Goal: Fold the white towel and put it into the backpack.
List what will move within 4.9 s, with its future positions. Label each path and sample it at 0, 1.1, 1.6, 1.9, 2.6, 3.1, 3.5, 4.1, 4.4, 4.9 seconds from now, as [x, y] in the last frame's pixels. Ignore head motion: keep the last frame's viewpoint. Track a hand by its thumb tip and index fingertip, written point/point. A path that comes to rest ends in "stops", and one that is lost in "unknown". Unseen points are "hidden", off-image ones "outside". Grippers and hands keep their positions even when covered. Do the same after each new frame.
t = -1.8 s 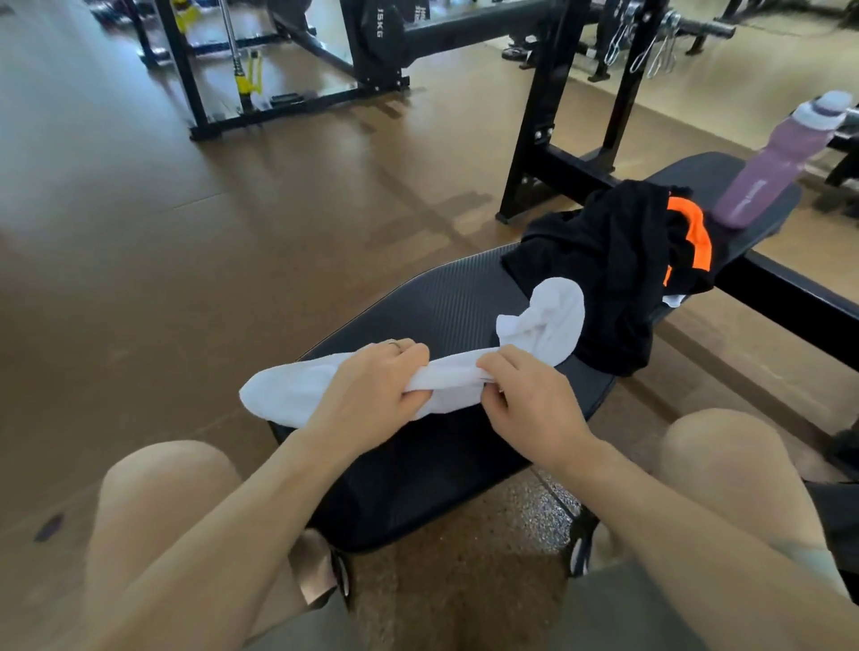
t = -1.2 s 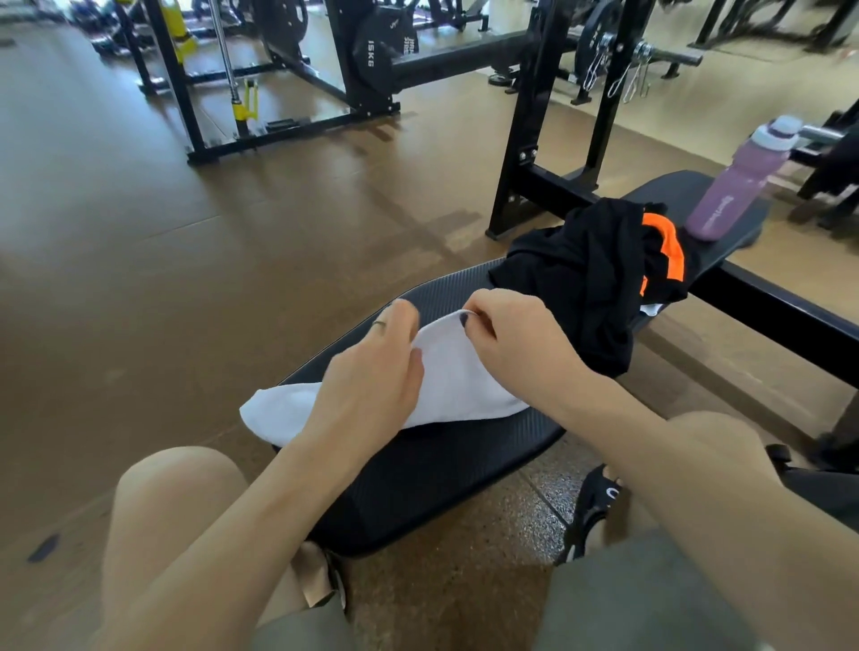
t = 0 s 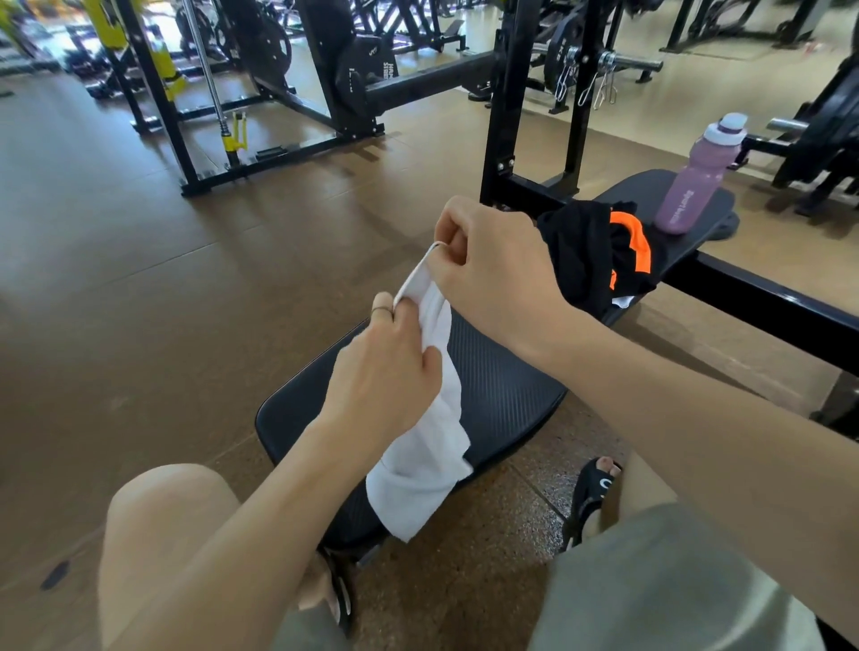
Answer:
white towel: [432, 409] [423, 399] [411, 403] [414, 386] [440, 286] [428, 372] [445, 379] [448, 333] [464, 318] [439, 315]
left hand: [414, 343]/[400, 315] [370, 379]/[361, 385] [330, 375]/[321, 379] [324, 349]/[308, 364] [280, 210]/[299, 210] [444, 253]/[438, 239] [434, 292]/[427, 287] [391, 318]/[398, 317] [348, 349]/[357, 345] [292, 263]/[307, 255]
right hand: [445, 243]/[445, 251] [538, 278]/[534, 267] [549, 325]/[555, 342] [544, 314]/[578, 320] [574, 204]/[585, 209] [448, 279]/[431, 252] [465, 271]/[456, 273] [485, 207]/[481, 214] [546, 178]/[540, 184] [583, 220]/[571, 215]

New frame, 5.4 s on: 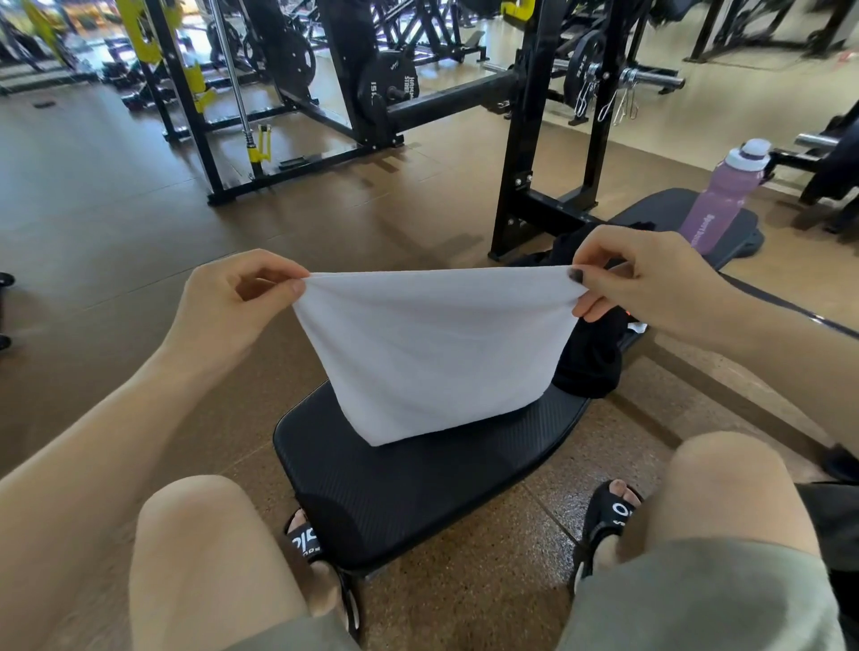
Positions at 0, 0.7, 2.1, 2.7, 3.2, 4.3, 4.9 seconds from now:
white towel: [436, 346] [428, 354] [404, 257] [430, 403] [436, 417] [447, 427] [439, 408]
left hand: [301, 285]/[312, 276] [287, 277]/[298, 265] [271, 233]/[278, 232] [352, 507]/[354, 507] [372, 534]/[365, 526] [410, 392]/[389, 362] [337, 362]/[346, 356]
right hand: [576, 271]/[577, 278] [571, 296]/[572, 299] [538, 206]/[530, 220] [569, 453]/[560, 451] [571, 464]/[569, 462] [481, 342]/[492, 320] [385, 536]/[365, 516]

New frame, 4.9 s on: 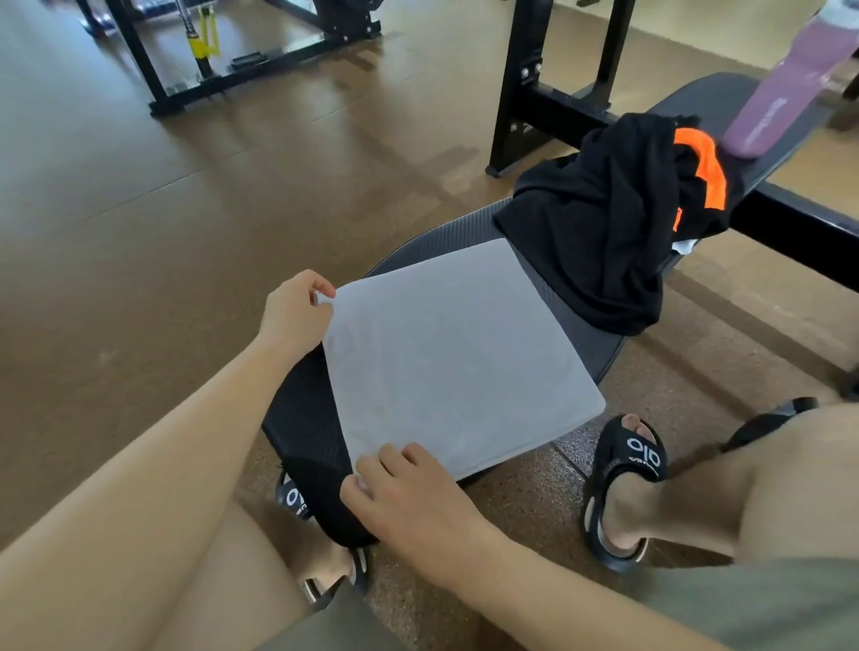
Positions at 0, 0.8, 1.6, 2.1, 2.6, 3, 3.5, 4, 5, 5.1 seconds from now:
white towel: [450, 356] [456, 363] [491, 350] [492, 353] [492, 357] [484, 342] [490, 354] [486, 360] [473, 342] [471, 343]
left hand: [320, 303]/[330, 295] [313, 283]/[328, 278] [449, 238]/[449, 249] [452, 243]/[448, 254] [439, 254]/[449, 236] [525, 396]/[519, 341] [496, 466]/[496, 431] [494, 451]/[496, 447] [446, 368]/[444, 381] [446, 367]/[441, 377]
right hand: [394, 510]/[368, 488] [519, 424]/[511, 419] [592, 377]/[592, 390] [597, 377]/[601, 393] [592, 376]/[600, 382] [590, 378]/[597, 378] [588, 401]/[591, 395] [557, 451]/[522, 413] [527, 357]/[564, 385] [527, 356]/[558, 377]

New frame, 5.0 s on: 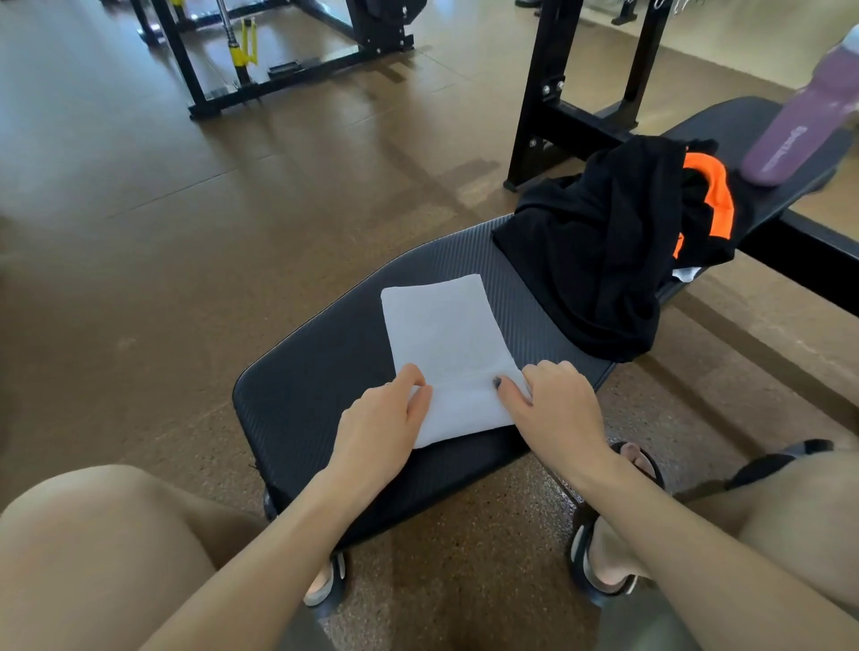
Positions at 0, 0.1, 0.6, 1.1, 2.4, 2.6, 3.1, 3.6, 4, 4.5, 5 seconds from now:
white towel: [450, 357] [449, 358] [447, 354] [451, 362] [449, 362] [453, 365] [447, 407] [508, 419] outside outside [818, 585]
left hand: [420, 382]/[418, 394] [421, 381]/[416, 390] [436, 414]/[433, 398] [419, 413]/[411, 395] [430, 424]/[428, 381] [434, 408]/[426, 394] [426, 405]/[412, 395] [494, 432]/[480, 419] outside outside outside/[783, 643]
right hand: [504, 376]/[536, 408] [506, 375]/[533, 399] [510, 398]/[497, 391] [513, 385]/[504, 382] [497, 421]/[490, 385] [496, 403]/[489, 379] [479, 369]/[480, 352] [552, 395]/[552, 321] outside outside outside/[854, 641]

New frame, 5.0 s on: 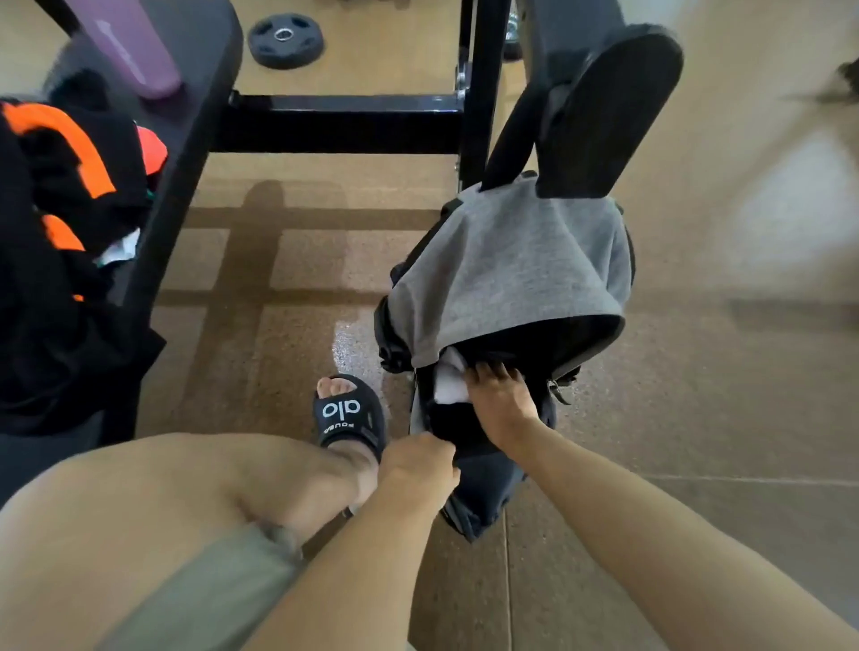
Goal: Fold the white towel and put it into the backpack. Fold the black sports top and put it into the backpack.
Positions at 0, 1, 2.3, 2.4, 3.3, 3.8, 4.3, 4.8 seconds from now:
black sports top with orange stripes: [60, 268] [60, 268] outside outside outside outside outside outside
left hand: [456, 461]/[438, 459] [149, 299]/[176, 299] outside outside outside outside outside outside
right hand: [497, 413]/[488, 394] [280, 351]/[268, 339] outside outside outside outside outside outside

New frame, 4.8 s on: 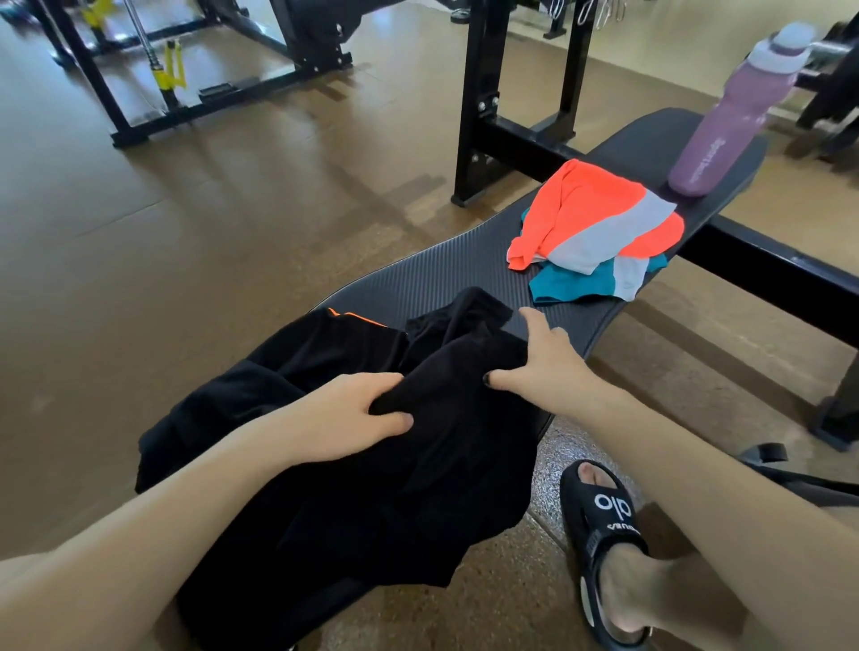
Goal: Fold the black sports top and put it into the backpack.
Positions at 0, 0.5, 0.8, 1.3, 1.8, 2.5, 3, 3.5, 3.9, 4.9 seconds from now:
black sports top with orange stripes: [362, 463] [344, 431] [344, 424] [336, 429] [362, 430] [175, 623] outside [401, 422] [411, 378] [403, 377]
left hand: [413, 416]/[416, 415] [490, 554]/[456, 464] [468, 534]/[444, 481] [429, 500]/[431, 476] [276, 344]/[261, 373] [57, 386]/[90, 383] outside [370, 255]/[361, 226] [387, 415]/[354, 351] [161, 457]/[187, 439]
right hand: [485, 375]/[515, 307] [481, 362]/[474, 343] [491, 333]/[494, 310] [522, 374]/[489, 320] [491, 334]/[533, 360] outside/[245, 574] outside [500, 330]/[497, 302] [551, 300]/[563, 283] [461, 451]/[470, 450]

